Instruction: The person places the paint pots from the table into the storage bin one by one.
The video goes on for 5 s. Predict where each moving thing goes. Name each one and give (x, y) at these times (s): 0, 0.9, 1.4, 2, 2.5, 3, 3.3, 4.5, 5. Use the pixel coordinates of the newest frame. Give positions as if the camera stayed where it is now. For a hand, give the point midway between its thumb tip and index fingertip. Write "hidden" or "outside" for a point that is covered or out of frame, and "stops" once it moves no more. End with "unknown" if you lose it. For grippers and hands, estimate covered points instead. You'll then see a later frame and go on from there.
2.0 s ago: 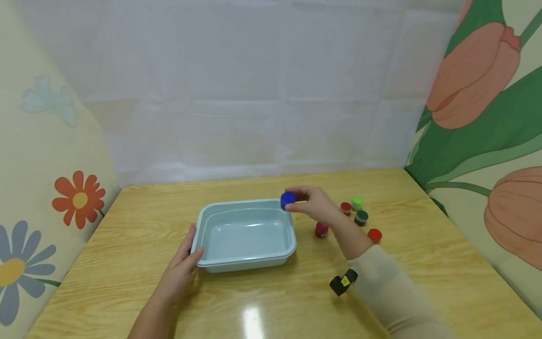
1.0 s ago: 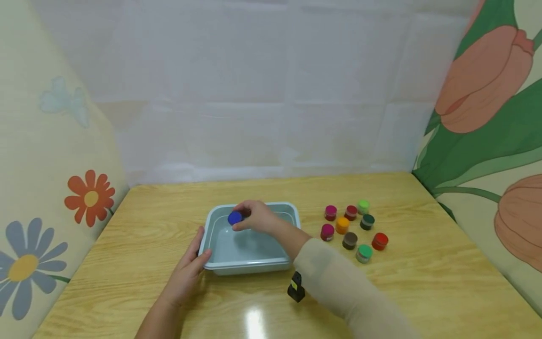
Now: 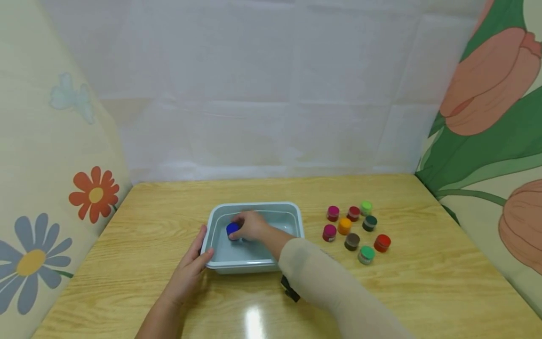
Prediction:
bright red paint pot: (382, 243) (382, 243) (382, 243) (382, 243) (382, 243) (383, 242) (382, 242) (357, 219) (333, 209)
right hand: (214, 229) (228, 220) (275, 209) (332, 207) (355, 222) (360, 233) (360, 237) (335, 215) (312, 207)

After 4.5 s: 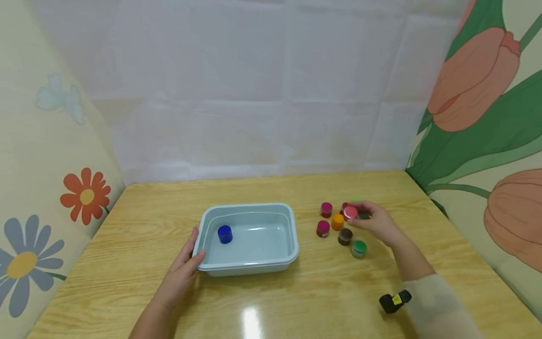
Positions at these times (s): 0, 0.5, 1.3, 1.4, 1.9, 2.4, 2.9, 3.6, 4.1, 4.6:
bright red paint pot: (350, 214) (326, 205) (282, 201) (274, 202) (246, 213) (237, 222) (238, 230) stops
right hand: (329, 211) (305, 203) (261, 200) (253, 201) (226, 212) (218, 223) (219, 228) (219, 231) (226, 219) (248, 205)

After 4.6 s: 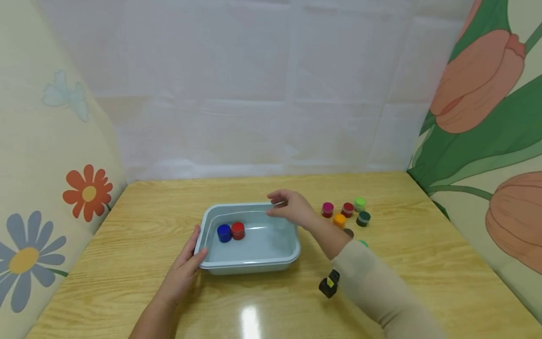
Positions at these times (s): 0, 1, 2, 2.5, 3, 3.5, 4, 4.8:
mint green paint pot: (364, 244) (364, 244) (364, 244) (361, 249) (361, 248) (362, 247) (364, 239) (338, 224)
right hand: (250, 204) (313, 212) (337, 231) (338, 240) (338, 243) (339, 242) (341, 234) (316, 219)

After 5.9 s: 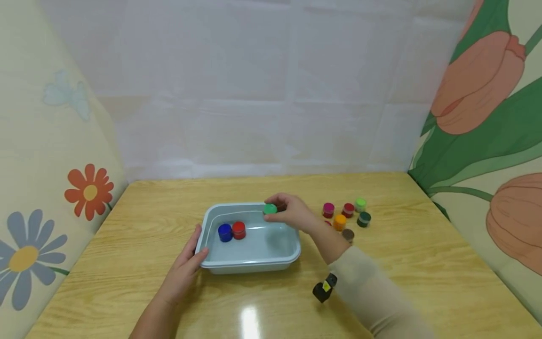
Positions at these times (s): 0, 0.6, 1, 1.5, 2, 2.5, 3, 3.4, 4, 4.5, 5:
mint green paint pot: (270, 211) (252, 222) (253, 228) stops
right hand: (248, 209) (231, 219) (232, 225) (230, 228) (234, 219) (252, 208) (282, 206) (303, 210) (324, 222) (328, 229) (328, 231)

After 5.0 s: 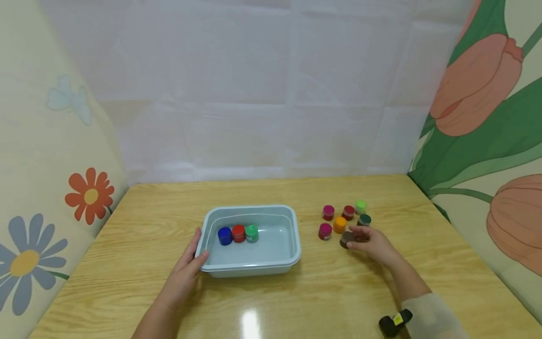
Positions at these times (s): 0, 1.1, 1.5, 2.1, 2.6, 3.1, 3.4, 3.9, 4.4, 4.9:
brown paint pot: (346, 240) (337, 227) (319, 218) (285, 213) (267, 216) (264, 221) (264, 224) (264, 227) stops
right hand: (328, 233) (317, 223) (301, 214) (266, 210) (247, 212) (242, 219) (243, 222) stops

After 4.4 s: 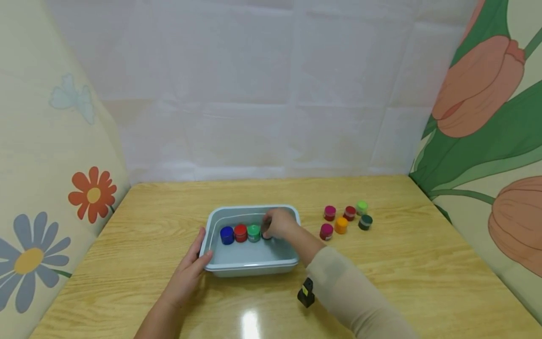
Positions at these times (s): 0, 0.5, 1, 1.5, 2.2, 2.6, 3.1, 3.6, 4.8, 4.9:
dark green paint pot: (365, 222) (365, 222) (365, 222) (365, 222) (365, 222) (365, 222) (366, 222) (365, 221) (310, 204) (303, 206)
right hand: (246, 227) (246, 223) (260, 206) (295, 196) (341, 203) (347, 213) (346, 217) (346, 216) (291, 201) (284, 203)

